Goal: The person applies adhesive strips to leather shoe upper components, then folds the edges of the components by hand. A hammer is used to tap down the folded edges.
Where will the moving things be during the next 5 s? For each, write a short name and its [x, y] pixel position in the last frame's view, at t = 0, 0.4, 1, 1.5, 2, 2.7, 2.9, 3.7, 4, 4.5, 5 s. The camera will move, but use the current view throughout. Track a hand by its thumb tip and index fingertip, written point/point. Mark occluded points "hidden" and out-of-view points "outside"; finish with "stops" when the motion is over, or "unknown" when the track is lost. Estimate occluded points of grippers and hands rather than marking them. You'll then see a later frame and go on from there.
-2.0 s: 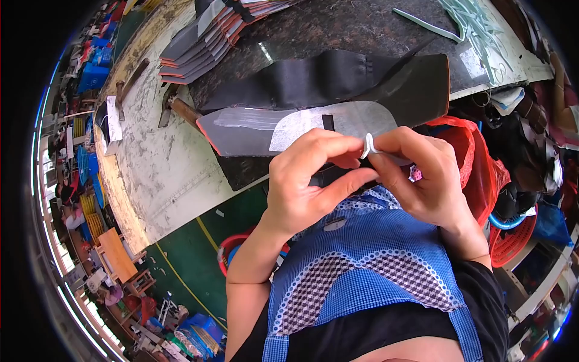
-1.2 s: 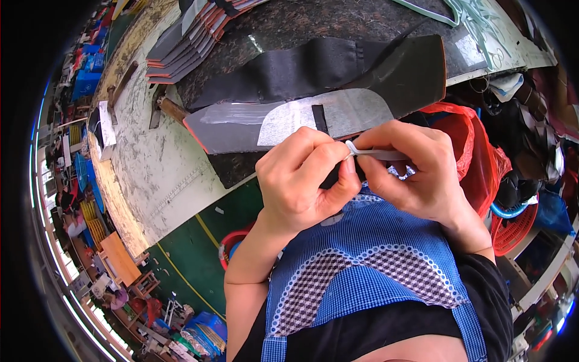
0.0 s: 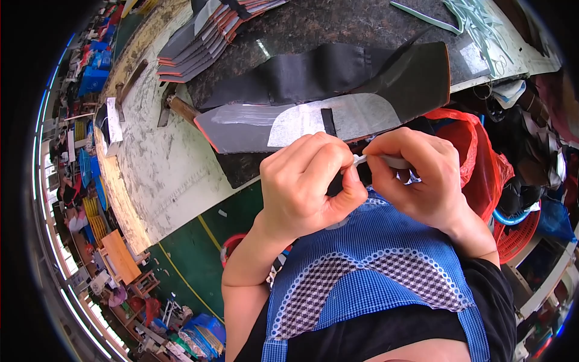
black and grey leather shoe upper: [321, 99] [321, 99] [321, 99] [341, 92] [328, 82] [330, 94] [336, 101] [330, 100] [323, 90] [375, 97] [340, 117]
pale blue adhesive strip: [389, 161] [387, 162] [396, 206] [460, 148] [314, 136] [343, 107] [335, 107] [330, 109] [318, 111] hidden hidden
left hand: [349, 162]/[343, 162] [348, 170]/[340, 166] [324, 192]/[339, 180] [301, 177]/[291, 147] [298, 186]/[289, 164] [311, 187]/[299, 140] [331, 168]/[332, 131] [382, 148]/[379, 89] [400, 123]/[383, 70] [378, 101]/[367, 109] [391, 122]/[382, 119]
right hand: [372, 165]/[373, 150] [371, 167]/[371, 152] [358, 180]/[352, 209] [485, 118]/[465, 142] [291, 140]/[304, 143] [339, 113]/[359, 105] [363, 90]/[384, 77] [402, 64]/[406, 61] [406, 67]/[406, 49] [420, 29]/[411, 54] [417, 93]/[396, 71]

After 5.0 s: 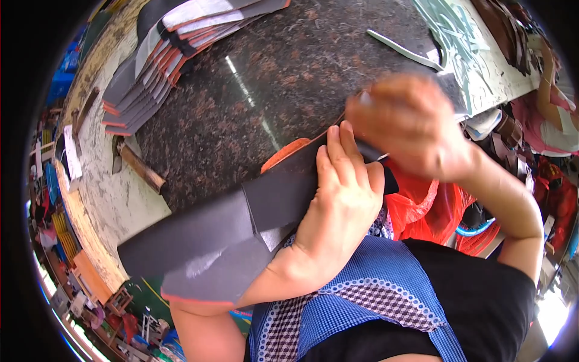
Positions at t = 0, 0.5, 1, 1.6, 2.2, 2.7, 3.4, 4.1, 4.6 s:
black and grey leather shoe upper: [299, 186] [294, 180] [276, 192] [258, 197] [297, 184] [308, 217] stops
black and grey leather shoe upper: [165, 20] [165, 20] [165, 20] [165, 20] [165, 20] [190, 11] [278, 138] [292, 148] [283, 131]
pale blue adhesive strip: [414, 56] [414, 56] [414, 56] [414, 56] [414, 56] [414, 56] [520, 48] [276, 194] [282, 172]
left hand: [352, 175]/[344, 173] [259, 186]/[269, 172] [204, 194]/[215, 176] [189, 222]/[206, 193] [277, 237]/[288, 199] [180, 40]/[177, 11] [302, 178]/[298, 179] [275, 235]/[261, 207] [270, 224]/[265, 203]
right hand: [384, 147]/[364, 124] [361, 158]/[341, 150] [284, 201]/[254, 171] [291, 209]/[242, 197] [320, 200]/[303, 187] [407, 77]/[405, 58] [531, 69]/[509, 48] [290, 191]/[303, 187] [270, 175]/[293, 164]

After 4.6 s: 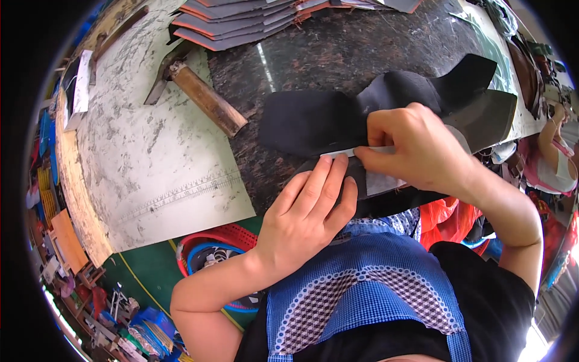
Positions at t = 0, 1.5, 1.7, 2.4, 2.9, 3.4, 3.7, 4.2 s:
black and grey leather shoe upper: [389, 113] [381, 116] [417, 114] [407, 155] [412, 148] [389, 160] [373, 164] [384, 164]
pale blue adhesive strip: [380, 150] [378, 128] [414, 121] [344, 162] hidden hidden hidden hidden
left hand: [338, 204]/[348, 179] [418, 174]/[431, 123] [423, 103]/[420, 63] [429, 162]/[423, 155] [376, 147]/[389, 135] [313, 157]/[329, 134] [299, 166]/[324, 142] [309, 204]/[342, 150]
right hand: [367, 150]/[385, 147] [453, 143]/[460, 123] [442, 149]/[449, 117] [457, 129]/[456, 107] [447, 143]/[441, 136] [379, 182]/[375, 144] [388, 183]/[361, 152] [434, 182]/[413, 166]

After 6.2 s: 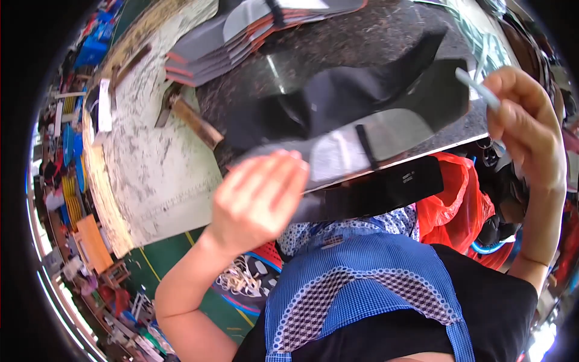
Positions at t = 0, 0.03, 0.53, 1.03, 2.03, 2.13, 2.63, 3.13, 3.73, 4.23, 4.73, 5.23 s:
black and grey leather shoe upper: [348, 124] [347, 128] [339, 125] [344, 133] [336, 125] [334, 126] [327, 115] [342, 150] [345, 149] [353, 144] [329, 159] [342, 151]
pale blue adhesive strip: [490, 100] [473, 112] [312, 165] [347, 143] [335, 134] [335, 134] [308, 132] [296, 140] [281, 149] hidden hidden hidden
left hand: [282, 185]/[294, 166] [290, 195]/[299, 173] [311, 218]/[314, 194] [313, 211]/[309, 170] [379, 173]/[381, 122] [381, 172]/[381, 121] [413, 148]/[402, 93] [401, 146]/[393, 150] [382, 137]/[383, 139] [297, 158]/[306, 144] [252, 170]/[272, 149] [299, 209]/[315, 162]
right hand: [505, 101]/[495, 103] [501, 120]/[489, 121] [311, 164]/[317, 166] [368, 138]/[376, 136] [417, 108]/[424, 105] [422, 109]/[426, 107] [426, 118]/[426, 91] [438, 60]/[426, 91] [432, 134]/[416, 115] [398, 163]/[387, 137] [347, 171]/[310, 149] [394, 176]/[371, 158]

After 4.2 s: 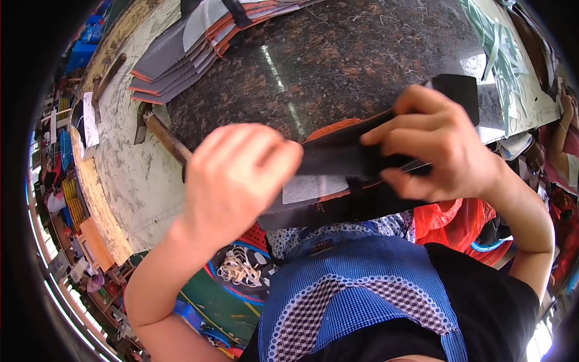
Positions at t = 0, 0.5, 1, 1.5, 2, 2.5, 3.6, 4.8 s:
black and grey leather shoe upper: [344, 154] [318, 169] [333, 161] [342, 205] [361, 208] stops
black and grey leather shoe upper: [217, 9] [217, 9] [217, 9] outside [292, 59] [339, 127] [366, 130] [332, 118]
pale blue adhesive strip: hidden hidden hidden hidden hidden [557, 103] [334, 163] [324, 135]
left hand: [280, 172]/[289, 157] [235, 183]/[254, 162] [285, 224]/[299, 178] [237, 13]/outside [272, 89]/[275, 75] [304, 212]/[322, 207] [291, 218]/[289, 189] [353, 186]/[360, 132]
right hand: [394, 177]/[382, 149] [336, 184]/[295, 162] [389, 192]/[364, 172] [370, 240]/[367, 230] [509, 47]/[505, 40] unknown

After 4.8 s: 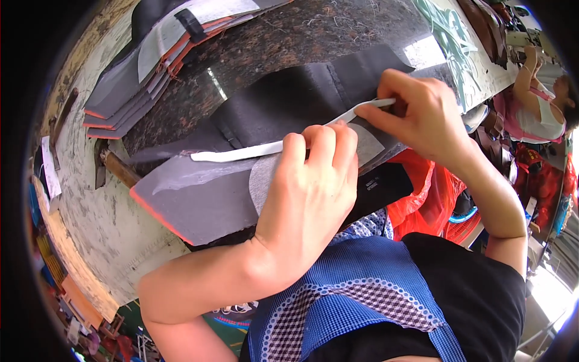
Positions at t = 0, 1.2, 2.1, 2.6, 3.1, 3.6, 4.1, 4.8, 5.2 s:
black and grey leather shoe upper: [289, 127] [298, 172] [301, 176] [286, 189] [290, 197] [301, 173] [303, 172] [329, 216] [329, 216]
black and grey leather shoe upper: [176, 18] [176, 18] [176, 18] [176, 18] [176, 18] [176, 18] [176, 18] outside [297, 138]
left hand: [327, 191]/[326, 136] [367, 167]/[360, 169] [265, 189]/[277, 175] [207, 218]/[216, 191] [214, 242]/[222, 216] [291, 237]/[295, 188] [290, 241]/[305, 196] unknown
right hand: [372, 110]/[389, 104] [394, 77]/[390, 88] [362, 172]/[350, 155] [292, 204]/[262, 175] [316, 201]/[260, 206] [339, 176]/[331, 169] [349, 192]/[334, 181] [435, 55]/[426, 47] outside

